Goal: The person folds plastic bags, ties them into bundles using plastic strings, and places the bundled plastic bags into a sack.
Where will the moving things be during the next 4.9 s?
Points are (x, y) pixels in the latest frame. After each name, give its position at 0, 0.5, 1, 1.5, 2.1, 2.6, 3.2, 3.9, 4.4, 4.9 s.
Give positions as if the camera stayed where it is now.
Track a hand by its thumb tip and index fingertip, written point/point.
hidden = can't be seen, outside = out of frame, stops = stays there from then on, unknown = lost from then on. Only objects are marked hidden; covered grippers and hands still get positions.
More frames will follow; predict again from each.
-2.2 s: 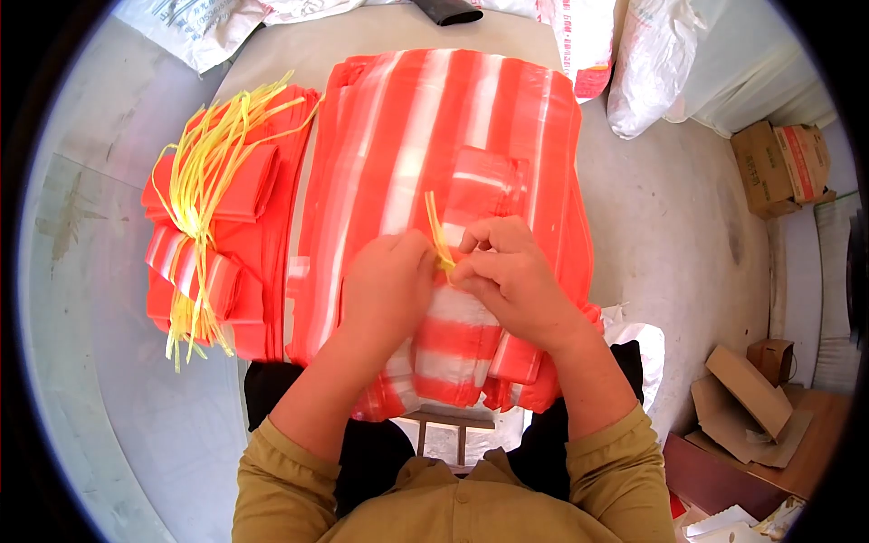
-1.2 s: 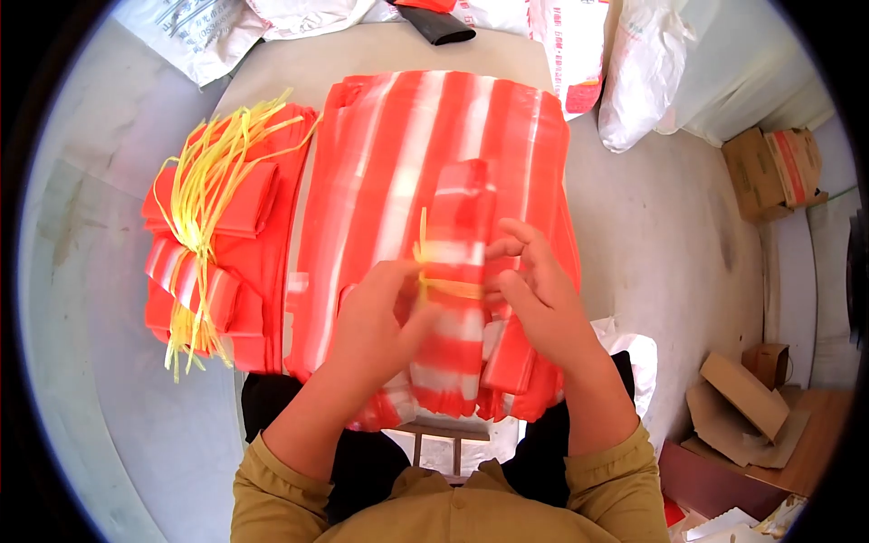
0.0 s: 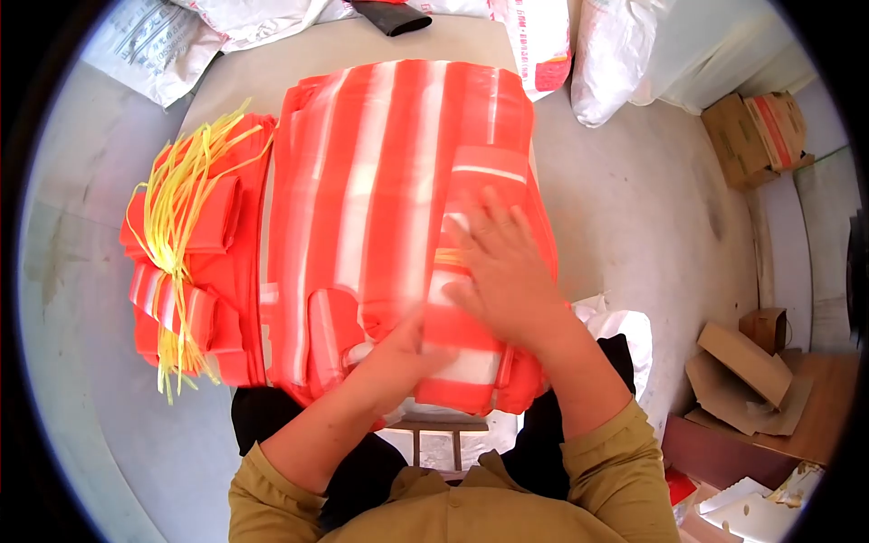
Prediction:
tied bundle of red-and-white striped plastic bags: (472, 271) (476, 268) (473, 271) (521, 301) (643, 428) (594, 383) (582, 377) (603, 380) (603, 375) (595, 371)
left hand: (456, 352)/(452, 310) (456, 359)/(442, 300) (450, 358)/(444, 298) (489, 421)/(483, 323) (454, 470)/(448, 438) (456, 461)/(446, 442) (452, 440)/(436, 427) (431, 442)/(427, 425) (431, 447)/(426, 428) (424, 449)/(418, 434)
right hand: (452, 286)/(453, 219) (446, 246)/(453, 196) (522, 244)/(537, 192) (536, 309)/(542, 251) (652, 430)/(653, 416) (592, 418)/(603, 394) (583, 412)/(594, 398) (594, 412)/(605, 396) (587, 391)/(609, 376) (577, 391)/(600, 375)

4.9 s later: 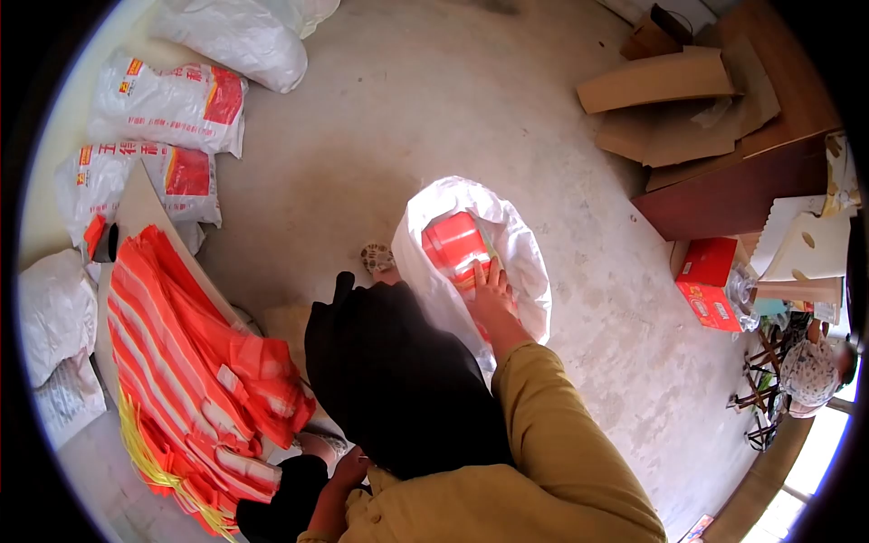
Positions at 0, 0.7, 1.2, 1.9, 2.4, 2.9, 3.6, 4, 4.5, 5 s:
right hand: (468, 299)/(478, 262) (482, 318)/(483, 301) (486, 314)/(491, 304) (455, 275)/(457, 242) (445, 289)/(436, 280) (425, 318)/(419, 309) (465, 301)/(457, 304) (457, 309)/(454, 310) (324, 377)/(304, 349) (286, 410)/(275, 397)

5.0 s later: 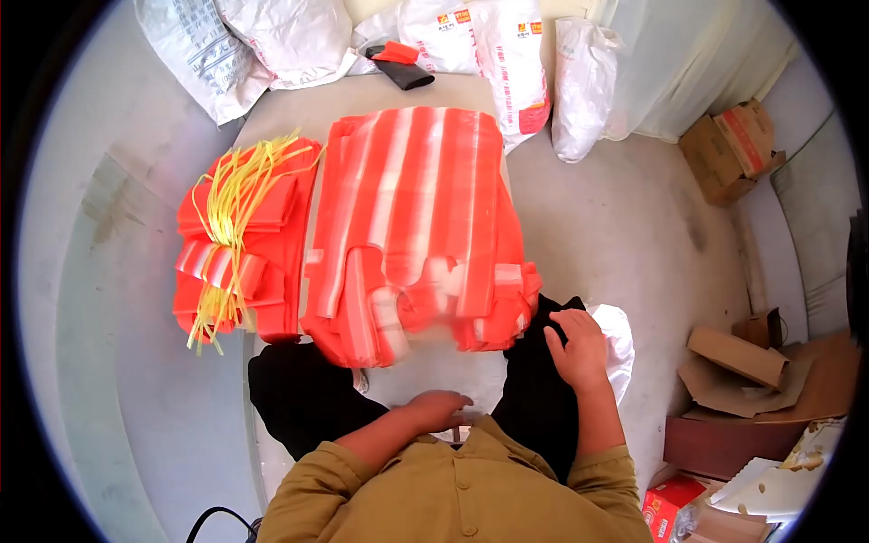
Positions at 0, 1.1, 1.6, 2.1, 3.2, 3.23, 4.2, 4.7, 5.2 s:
left hand: (466, 419)/(467, 406) (458, 287)/(459, 280) (447, 267)/(455, 259) (433, 267)/(457, 265) (380, 248)/(408, 235) (381, 249)/(409, 236) (350, 239)/(392, 225) (467, 315)/(484, 317) (387, 276)/(381, 256)

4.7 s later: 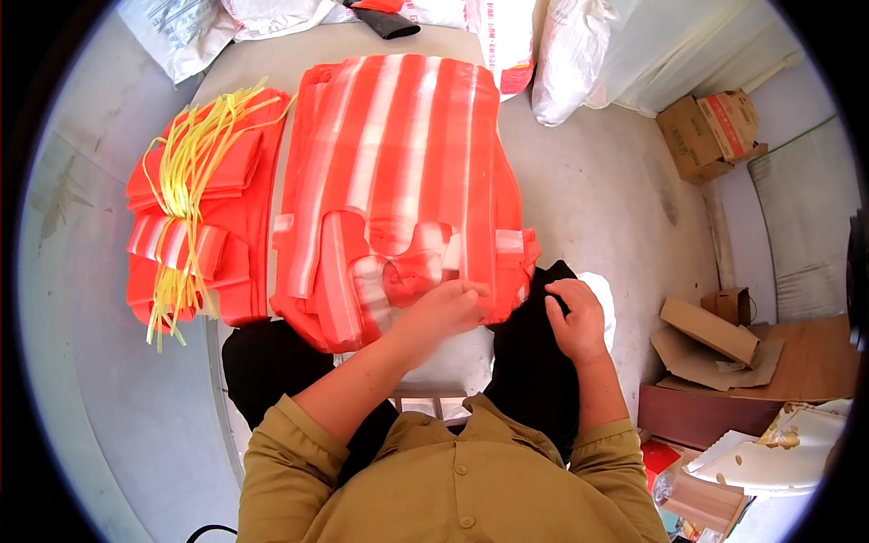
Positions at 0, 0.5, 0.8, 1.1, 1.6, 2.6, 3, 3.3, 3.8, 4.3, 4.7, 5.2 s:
loose batch of red-and-white striped plastic bags: (401, 170) (393, 169) (392, 167) (393, 165) (388, 165) (376, 169) (364, 164) (364, 156) (358, 144) (369, 138) (380, 134) (375, 145)
left hand: (470, 290)/(486, 291) (376, 246)/(367, 222) (366, 229)/(366, 213) (368, 228)/(369, 214) (386, 241)/(391, 223) (372, 231)/(374, 220) (375, 220)/(378, 217) (374, 222)/(380, 219) (287, 202)/(294, 185) (278, 177)/(299, 167) (309, 168)/(318, 160) (306, 199)/(308, 175)
right hand: (551, 298)/(552, 290) (550, 297)/(552, 289) (550, 298)/(551, 289) (551, 297)/(552, 289) (552, 298)/(552, 290) (551, 298)/(552, 289) (500, 309)/(498, 289) (406, 232)/(406, 209) (421, 171)/(418, 177) (456, 165)/(447, 156) (469, 158)/(460, 152) (461, 166)/(453, 164)

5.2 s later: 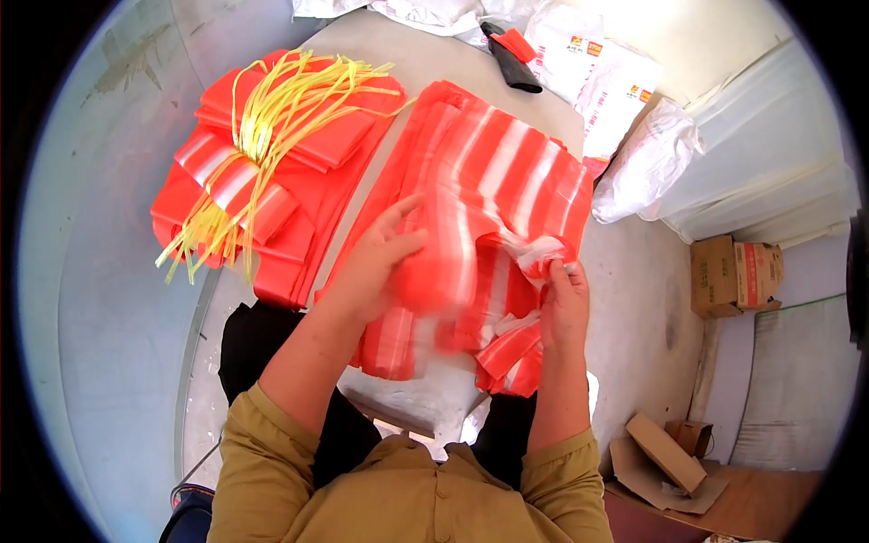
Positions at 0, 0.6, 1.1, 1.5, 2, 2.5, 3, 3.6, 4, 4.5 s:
loose batch of red-and-white striped plastic bags: (497, 208) (492, 229) (504, 243) (508, 242) (524, 267) (622, 379) (489, 263) (496, 270) (496, 259) (483, 256)
left hand: (422, 231)/(420, 200) (464, 302)/(480, 252) (457, 290)/(485, 276) (468, 287)/(473, 268) (467, 321)/(479, 292) (529, 396)/(544, 381) (469, 333)/(479, 344) (498, 372)/(490, 388) (520, 389)/(525, 392) (520, 403)/(521, 409)
right hand: (554, 260)/(548, 254) (494, 296)/(490, 288) (576, 305)/(582, 289) (557, 289)/(571, 265) (600, 302)/(592, 289) (693, 312)/(695, 292) (553, 263)/(574, 234) (583, 261)/(614, 253) (585, 230)/(622, 204) (568, 244)/(584, 227)

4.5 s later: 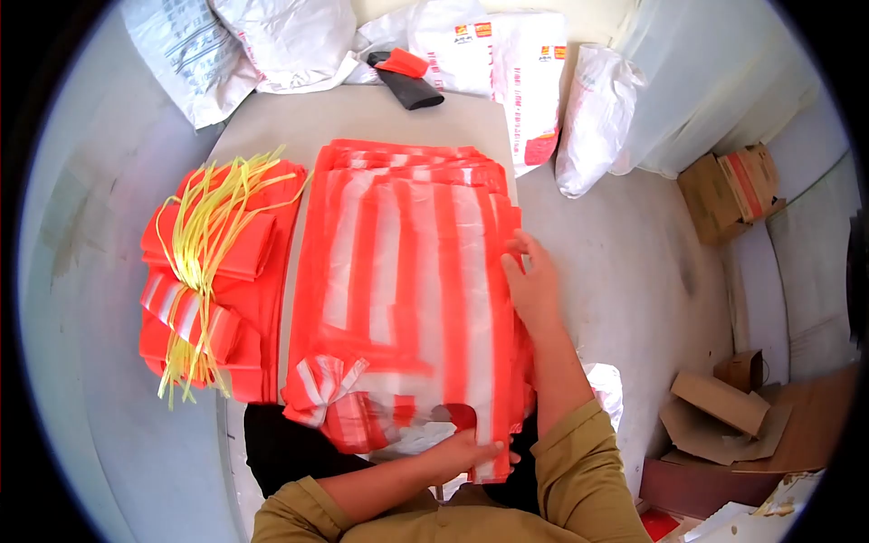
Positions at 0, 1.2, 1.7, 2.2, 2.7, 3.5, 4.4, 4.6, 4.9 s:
loose batch of red-and-white striped plastic bags: (415, 310) (429, 291) (422, 291) (417, 288) (416, 292) (406, 279) (417, 287) (420, 289) (408, 296)
left hand: (503, 442)/(512, 443) (347, 279)/(334, 234) (347, 285)/(343, 250) (360, 287)/(359, 255) (410, 336)/(413, 291) (411, 335)/(413, 292) (413, 343)/(413, 293) (410, 340)/(412, 291) (376, 323)/(388, 292)
right hand: (504, 261)/(518, 234) (493, 243)/(515, 213) (510, 241)/(517, 211) (502, 234)/(511, 205) (484, 265)/(490, 230) (380, 212)/(373, 177) (458, 207)/(461, 173) (443, 277)/(430, 243) (466, 297)/(462, 273)

